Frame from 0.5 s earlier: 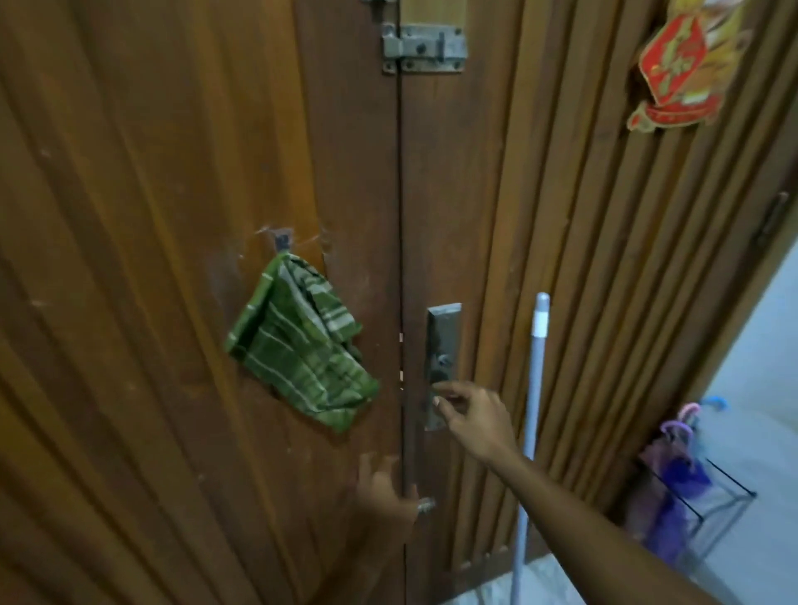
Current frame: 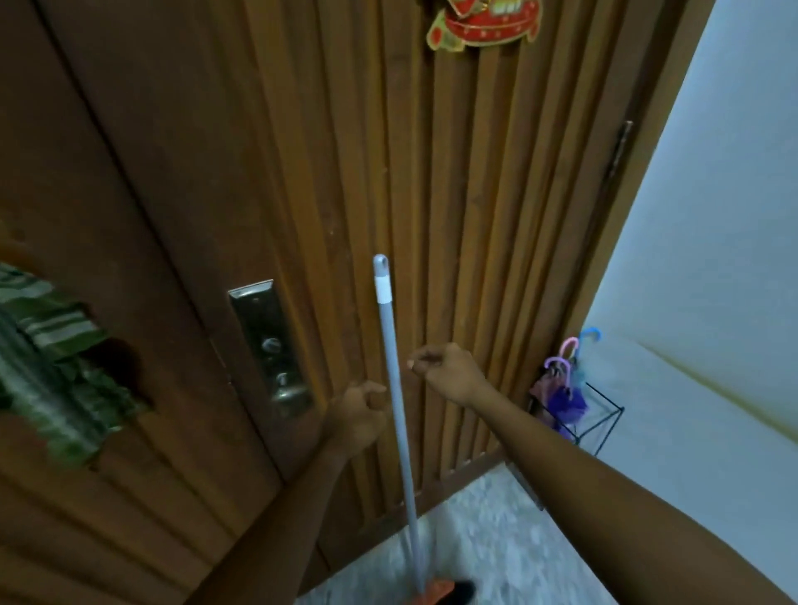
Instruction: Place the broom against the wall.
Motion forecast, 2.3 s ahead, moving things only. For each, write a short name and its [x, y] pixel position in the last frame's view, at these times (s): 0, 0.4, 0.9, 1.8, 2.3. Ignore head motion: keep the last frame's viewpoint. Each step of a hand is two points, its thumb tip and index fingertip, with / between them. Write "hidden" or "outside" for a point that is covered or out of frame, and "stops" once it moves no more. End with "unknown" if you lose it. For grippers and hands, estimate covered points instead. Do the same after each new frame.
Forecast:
grey-handled broom with orange head: [403, 437] [401, 429] [461, 425] outside outside
left hand: [389, 402]/[392, 398] [392, 392]/[382, 378] [469, 400]/[466, 409] outside outside
right hand: [411, 364]/[407, 369] [387, 337]/[392, 335] [463, 354]/[468, 353] outside outside

